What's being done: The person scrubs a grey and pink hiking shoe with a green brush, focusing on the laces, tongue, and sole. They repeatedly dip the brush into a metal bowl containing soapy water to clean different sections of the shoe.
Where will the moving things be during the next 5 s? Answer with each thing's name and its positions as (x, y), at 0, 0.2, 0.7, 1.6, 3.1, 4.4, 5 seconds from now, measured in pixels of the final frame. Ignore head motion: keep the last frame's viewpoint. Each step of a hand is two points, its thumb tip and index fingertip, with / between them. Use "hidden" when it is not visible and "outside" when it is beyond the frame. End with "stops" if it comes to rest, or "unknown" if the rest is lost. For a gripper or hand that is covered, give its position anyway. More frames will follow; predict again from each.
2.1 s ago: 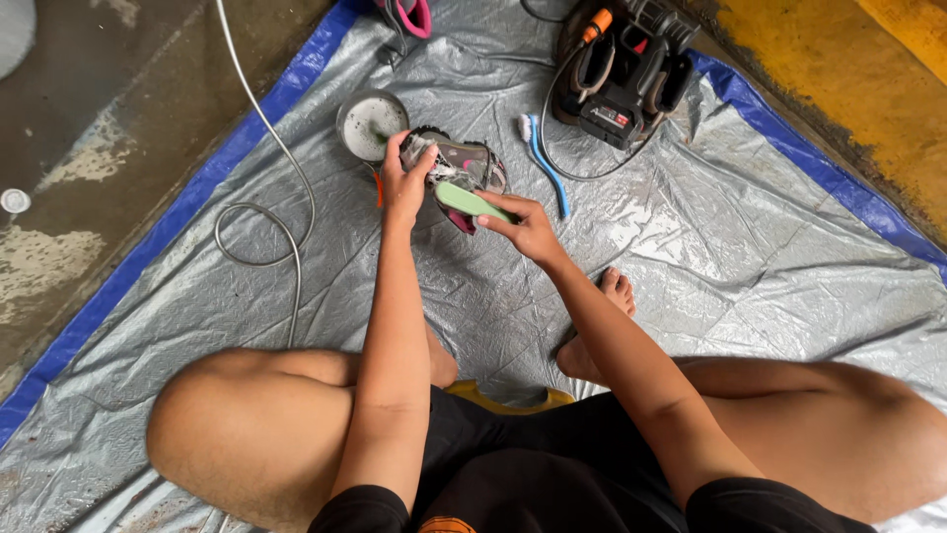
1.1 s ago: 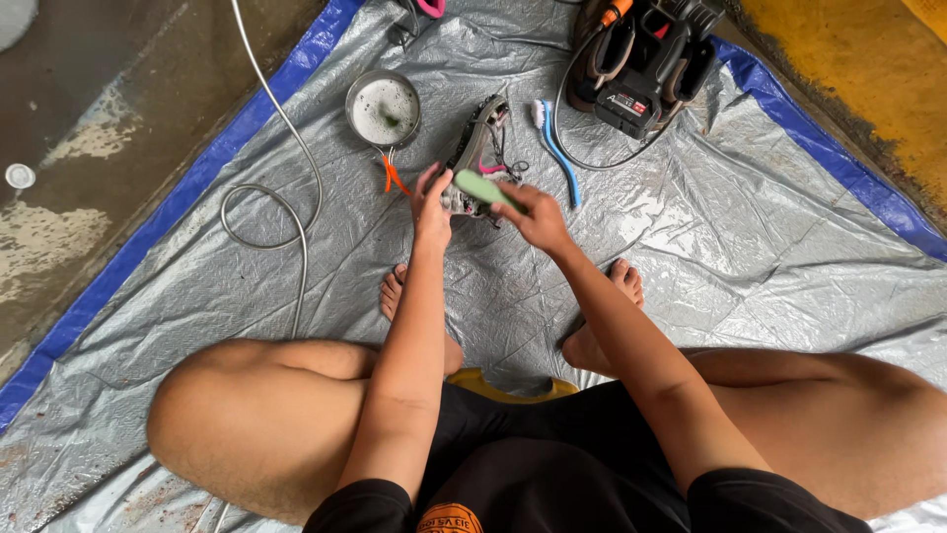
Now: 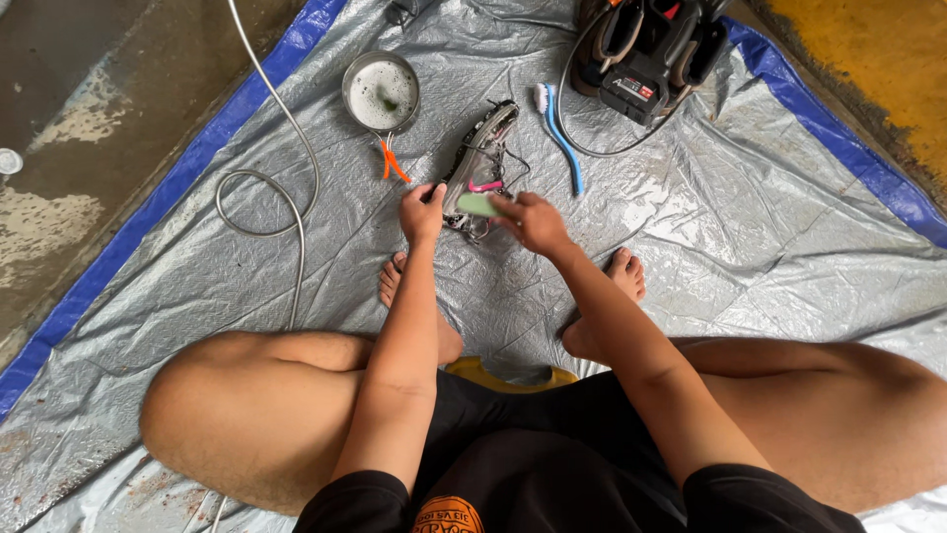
green scrub brush: (484, 206) (485, 203) (484, 218) (510, 168) (512, 221) (520, 221) (499, 200)
left hand: (445, 183)/(434, 182) (445, 185)/(437, 180) (451, 187)/(446, 177) (458, 202)/(450, 182) (464, 203)/(451, 182) (461, 202)/(450, 180) (464, 200)/(455, 169)
right hand: (493, 216)/(487, 197) (497, 214)/(495, 194) (497, 214)/(495, 203) (524, 177)/(530, 180) (522, 226)/(529, 232) (537, 229)/(538, 238) (500, 215)/(506, 204)

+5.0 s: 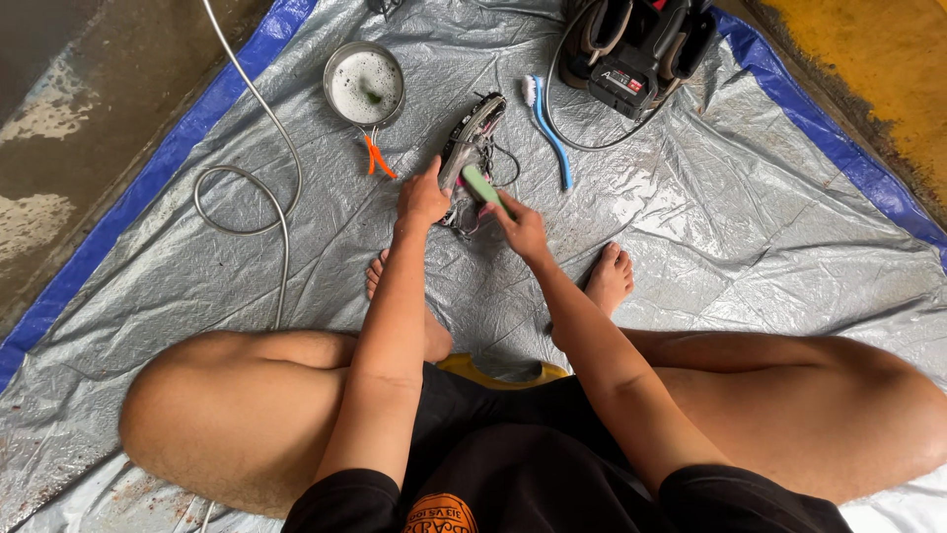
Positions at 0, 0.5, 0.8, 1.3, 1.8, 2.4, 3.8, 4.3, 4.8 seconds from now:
green scrub brush: (484, 190) (486, 184) (486, 167) (470, 194) (469, 181) (470, 172) (476, 142) (483, 134) (479, 147)
left hand: (448, 190)/(438, 158) (473, 211)/(440, 176) (470, 211)/(440, 165) (462, 210)/(443, 172) (462, 211)/(441, 144) (465, 199)/(448, 147) (462, 181)/(460, 122) (462, 181)/(470, 123) (457, 158)/(461, 122)
right hand: (484, 205)/(491, 193) (472, 197)/(485, 187) (486, 179)/(490, 177) (461, 222)/(476, 188) (459, 208)/(478, 175) (457, 198)/(477, 165) (467, 175)/(478, 145) (471, 160)/(479, 134) (468, 176)/(480, 150)

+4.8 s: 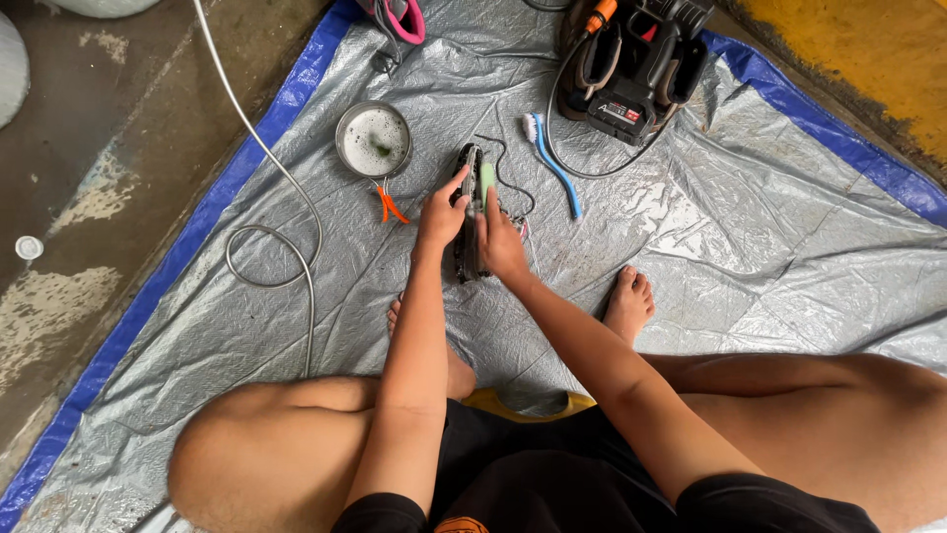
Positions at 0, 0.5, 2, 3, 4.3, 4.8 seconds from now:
grey and pink hiking shoe: (469, 210) (467, 211) (480, 238) stops
green scrub brush: (487, 185) (478, 189) (495, 224) (474, 213) (497, 174) (489, 167)
left hand: (467, 198)/(468, 164) (462, 197)/(465, 165) (455, 206)/(448, 182) (464, 228)/(447, 190) (463, 231)/(441, 193) (466, 230)/(456, 184)
right hand: (479, 213)/(488, 187) (470, 227)/(477, 190) (503, 232)/(498, 215) (485, 218)/(478, 202) (496, 194)/(499, 172) (486, 186)/(489, 169)

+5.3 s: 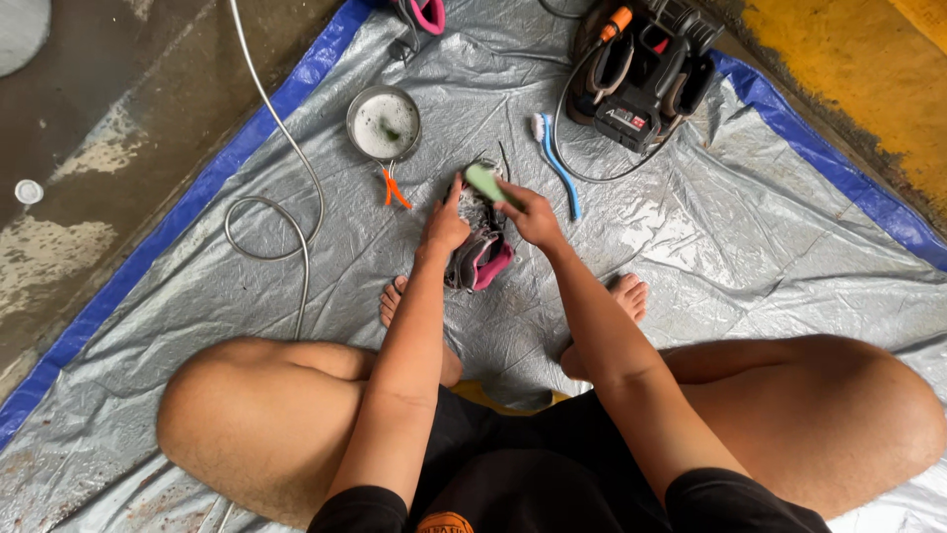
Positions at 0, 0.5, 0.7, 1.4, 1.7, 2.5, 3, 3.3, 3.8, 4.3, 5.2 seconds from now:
grey and pink hiking shoe: (479, 227) (476, 226) (478, 226) (478, 232) (476, 228) (493, 168) (480, 168) (478, 172) (490, 179) (488, 180) (482, 206)
green scrub brush: (488, 185) (489, 202) (491, 204) (495, 227) (498, 211) (521, 127) (513, 142) (495, 142) (503, 151) (540, 105) (513, 155)
left hand: (465, 218)/(459, 174) (465, 217)/(457, 172) (466, 218)/(459, 171) (461, 221)/(462, 177) (463, 219)/(461, 173) (477, 195)/(467, 137) (493, 186)/(480, 118) (483, 184)/(474, 122) (484, 199)/(483, 132) (484, 199)/(484, 139) (485, 183)/(490, 149)
right hand: (488, 206)/(491, 182) (493, 220)/(495, 197) (492, 225)/(494, 202) (506, 237)/(505, 219) (501, 225)/(505, 206) (527, 147)/(523, 142) (516, 167)/(517, 150) (496, 164)/(503, 136) (510, 169)/(504, 144) (540, 127)/(538, 127) (509, 174)/(508, 135)

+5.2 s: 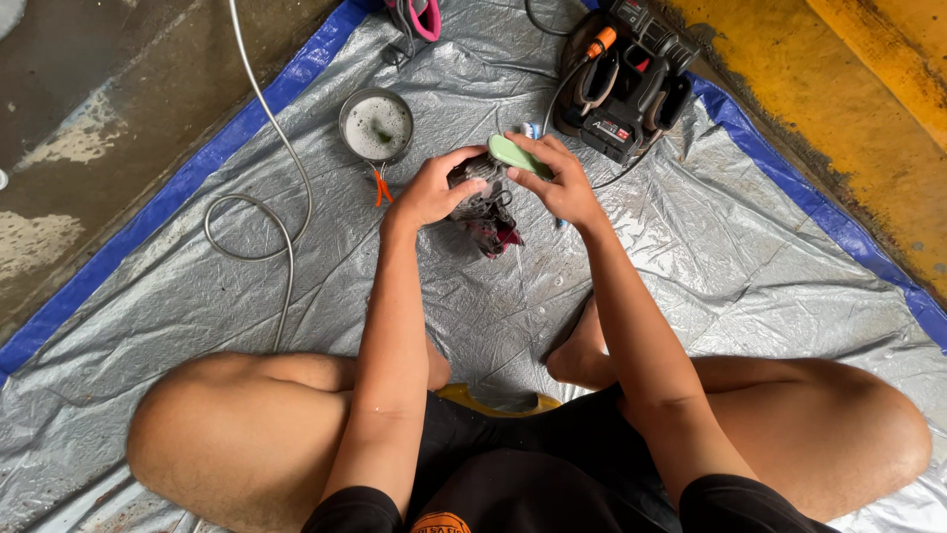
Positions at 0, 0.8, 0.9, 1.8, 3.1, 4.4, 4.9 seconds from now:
green scrub brush: (515, 155) (479, 170) (502, 153) (497, 162) (509, 148) (511, 155) (485, 177)
right hand: (509, 174)/(511, 135) (484, 182)/(475, 158) (502, 169)/(496, 140) (491, 176)/(490, 151) (506, 162)/(507, 139) (505, 167)/(506, 144) (484, 191)/(479, 167)

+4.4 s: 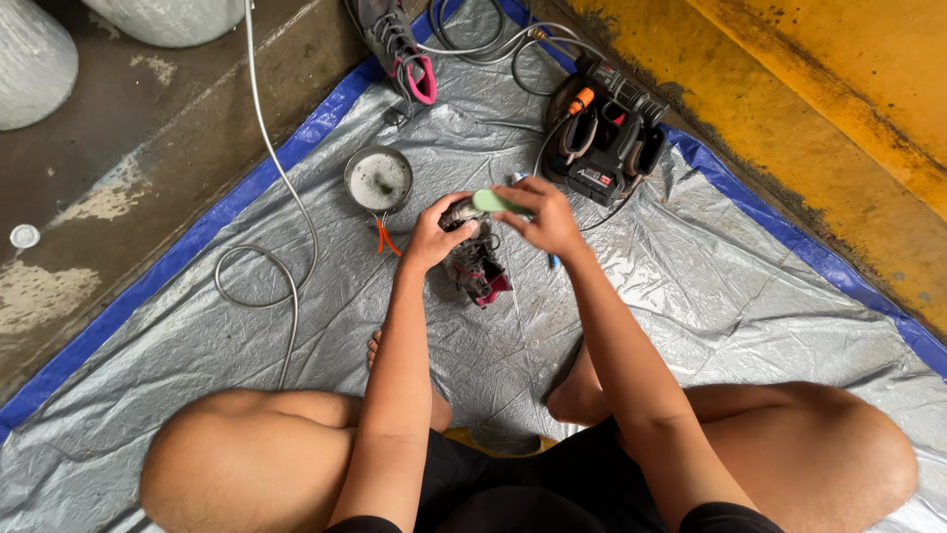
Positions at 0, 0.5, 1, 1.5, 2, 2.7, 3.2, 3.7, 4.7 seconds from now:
green scrub brush: (499, 203) (475, 223) (477, 213) (490, 195) (479, 199) (494, 193) (495, 194) (475, 219) (482, 215)
right hand: (494, 214)/(493, 194) (475, 236)/(470, 214) (475, 222)/(475, 209) (487, 206)/(486, 187) (476, 210)/(475, 195) (460, 218)/(489, 209) (477, 216)/(493, 182) (472, 233)/(471, 210) (480, 228)/(477, 205)

